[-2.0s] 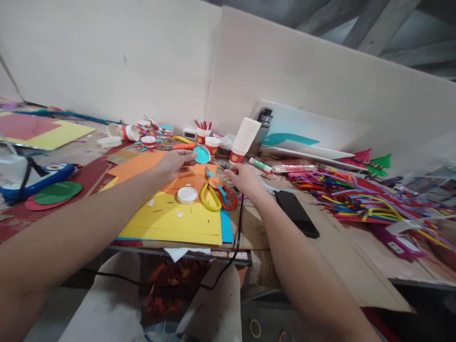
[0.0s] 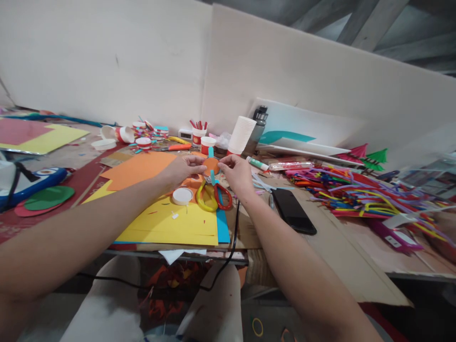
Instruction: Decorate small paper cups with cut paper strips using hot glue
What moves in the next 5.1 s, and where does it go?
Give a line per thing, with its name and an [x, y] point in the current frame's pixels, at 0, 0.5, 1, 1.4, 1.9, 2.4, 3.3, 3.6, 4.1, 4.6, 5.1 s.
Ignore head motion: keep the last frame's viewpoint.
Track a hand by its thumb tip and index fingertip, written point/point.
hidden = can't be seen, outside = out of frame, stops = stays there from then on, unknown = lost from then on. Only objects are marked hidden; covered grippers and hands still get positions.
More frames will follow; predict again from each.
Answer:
orange paper circle with teal strip: [211, 166] [209, 165] [212, 167] [213, 169] [216, 176] [216, 178] [215, 171] stops
left hand: [210, 169]/[209, 166] [210, 167]/[210, 165] [214, 171]/[213, 169] [214, 174]/[214, 173] [212, 176]/[215, 170] [213, 178]/[216, 172] [213, 170]/[213, 169] [214, 171]/[214, 170] [214, 169]/[213, 169] [217, 171]/[213, 171] [216, 173]/[213, 170]
right hand: [219, 163]/[219, 164] [211, 164]/[216, 162] [213, 164]/[218, 169] [213, 169]/[218, 170] [217, 161]/[221, 168] [216, 163]/[220, 170] [207, 166]/[213, 172] [208, 167]/[211, 171] [210, 170]/[210, 170] [209, 171]/[209, 172] [212, 165]/[219, 171]

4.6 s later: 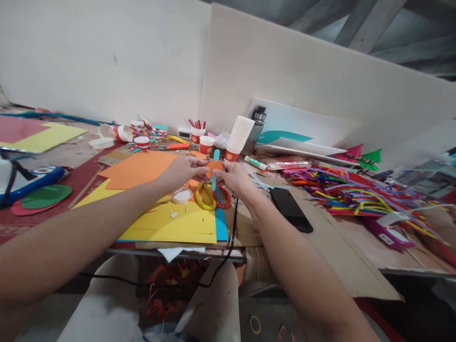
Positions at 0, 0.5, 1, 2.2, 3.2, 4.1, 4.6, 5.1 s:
orange paper circle with teal strip: [214, 170] [215, 170] [213, 170] [170, 142] [185, 163] [188, 162] [193, 167] [198, 173]
light blue pen: [268, 199] [268, 199] [268, 199] [268, 199] [268, 199] [259, 197] [206, 135] [207, 156]
left hand: [216, 170]/[212, 170] [215, 172]/[212, 169] [213, 169]/[209, 169] [174, 142]/[174, 139] [190, 160]/[191, 158] [192, 155]/[195, 154] [199, 161]/[200, 158] [205, 164]/[209, 161]
right hand: [208, 170]/[208, 171] [211, 164]/[217, 170] [215, 160]/[215, 164] [251, 149]/[250, 149] [258, 193]/[252, 191] [283, 193]/[268, 193] [209, 143]/[214, 144] [210, 155]/[215, 158]

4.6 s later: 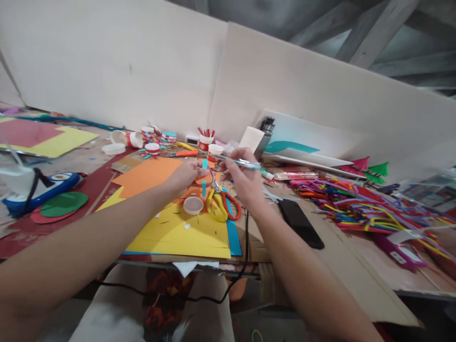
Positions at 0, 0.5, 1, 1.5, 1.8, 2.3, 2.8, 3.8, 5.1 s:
orange paper circle with teal strip: [204, 178] [211, 184] stops
light blue pen: [241, 162] [242, 179] stops
left hand: [211, 172]/[212, 169] [218, 176]/[221, 172] [222, 178]/[222, 173] [224, 177]/[224, 174] [224, 178]/[224, 173] stops
right hand: [227, 158]/[230, 159] [226, 168]/[229, 171] [222, 171]/[224, 171] stops

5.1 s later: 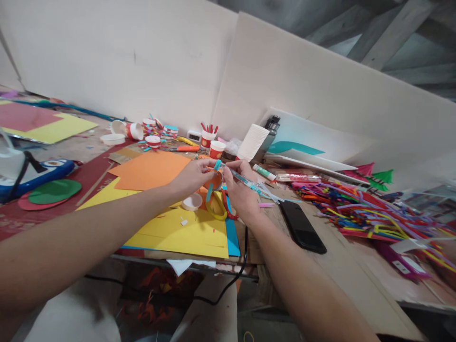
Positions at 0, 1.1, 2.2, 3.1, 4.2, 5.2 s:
light blue pen: [243, 180] [243, 179] [243, 181] [243, 180] [244, 180] [266, 174]
left hand: [224, 173]/[227, 166] [226, 174]/[227, 166] [223, 176]/[227, 168] [223, 175]/[227, 167] [222, 175]/[227, 167] [216, 169]/[216, 165]
right hand: [225, 167]/[227, 169] [226, 167]/[228, 169] [225, 167]/[227, 169] [226, 166]/[228, 169] [227, 167]/[229, 168] [254, 166]/[250, 164]

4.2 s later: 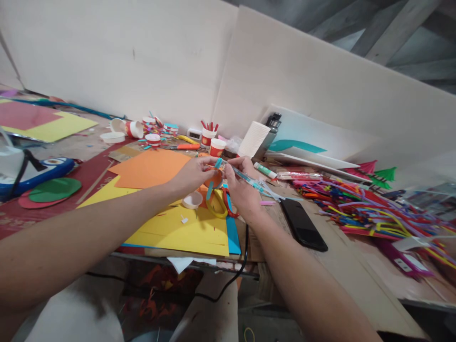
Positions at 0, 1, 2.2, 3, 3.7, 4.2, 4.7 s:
blue hot glue gun: hidden [244, 182] [244, 182] [244, 182] [242, 177] [256, 158] [243, 161]
orange paper circle with teal strip: [214, 179] [209, 172] [210, 173] [206, 169] [206, 166] [205, 162] [203, 160]
light blue pen: [244, 178] [268, 172] [276, 197] stops
left hand: [222, 173]/[228, 165] [216, 167]/[216, 163] [217, 167]/[214, 164] [209, 162]/[210, 160] [207, 160]/[208, 160] [207, 166]/[209, 159] [205, 162]/[205, 159]
right hand: [227, 164]/[229, 166] [255, 164]/[250, 162] [266, 186]/[258, 184] [240, 178]/[234, 178] [239, 185]/[241, 182] [247, 172]/[252, 166] [236, 171]/[236, 166]

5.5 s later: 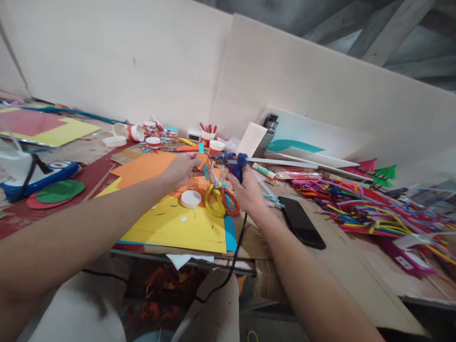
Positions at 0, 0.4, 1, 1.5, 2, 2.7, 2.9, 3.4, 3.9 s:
left hand: [205, 163]/[209, 159] [203, 160]/[203, 158] [203, 158]/[200, 156] [206, 161]/[209, 159] [210, 164]/[211, 162] [206, 160]/[208, 158] [206, 159]/[206, 156] [201, 153]/[205, 154] [205, 156]/[211, 156]

